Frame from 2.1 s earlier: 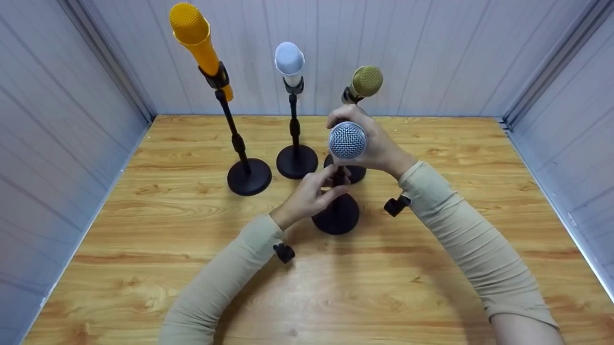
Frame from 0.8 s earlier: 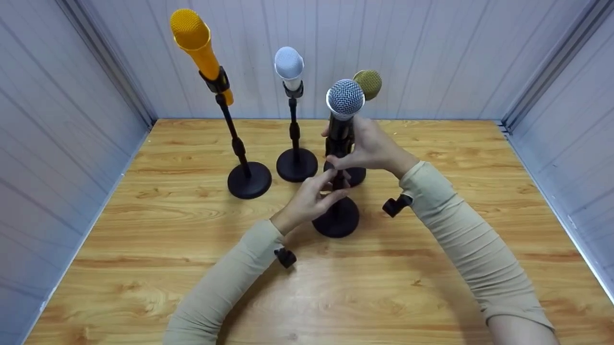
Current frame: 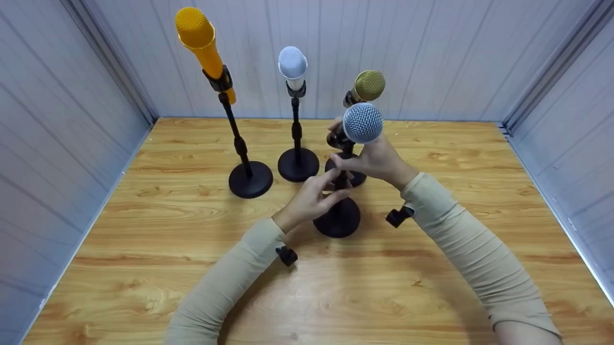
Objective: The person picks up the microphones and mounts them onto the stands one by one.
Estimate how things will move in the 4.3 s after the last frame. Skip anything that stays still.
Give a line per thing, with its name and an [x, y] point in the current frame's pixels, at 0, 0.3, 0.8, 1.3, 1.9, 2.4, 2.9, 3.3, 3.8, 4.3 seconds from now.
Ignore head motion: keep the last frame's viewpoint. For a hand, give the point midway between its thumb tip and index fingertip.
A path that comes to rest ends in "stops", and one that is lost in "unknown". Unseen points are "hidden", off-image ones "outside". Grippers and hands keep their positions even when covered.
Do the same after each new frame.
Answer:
black microphone with silver mesh head: [354, 128] [353, 128] [350, 124] [350, 123] [346, 115] stops
left hand: [347, 181] [346, 181] [347, 183] [347, 184] [345, 176] [345, 175] [346, 175] [341, 175] [338, 169] [341, 162]
right hand: [329, 139] [329, 137] [342, 139] [368, 159] [357, 201] [340, 206] [337, 206] stops

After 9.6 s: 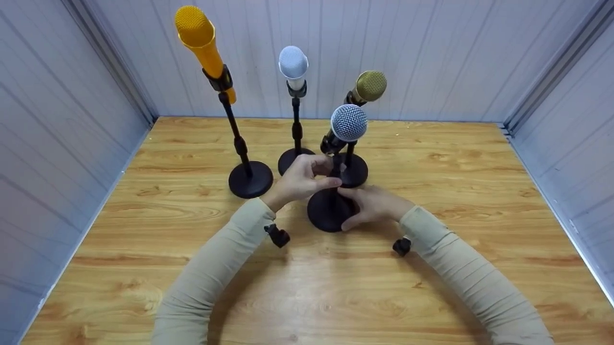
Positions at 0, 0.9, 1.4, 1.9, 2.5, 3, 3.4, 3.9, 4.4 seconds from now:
black microphone with silver mesh head: [342, 132] [339, 131] [339, 130] [339, 130] [340, 129] [340, 129] [362, 126] [403, 115] [439, 98]
black round-base microphone stand: [335, 191] [334, 189] [332, 188] [334, 188] [334, 188] [334, 188] [351, 185] [384, 173] [413, 155]
left hand: [340, 175] [338, 176] [328, 189] [321, 210] [322, 211] [322, 211] [339, 208] [366, 197] [389, 177]
right hand: [333, 207] [333, 204] [335, 204] [335, 205] [336, 207] [335, 207] [352, 206] [381, 195] [405, 180]

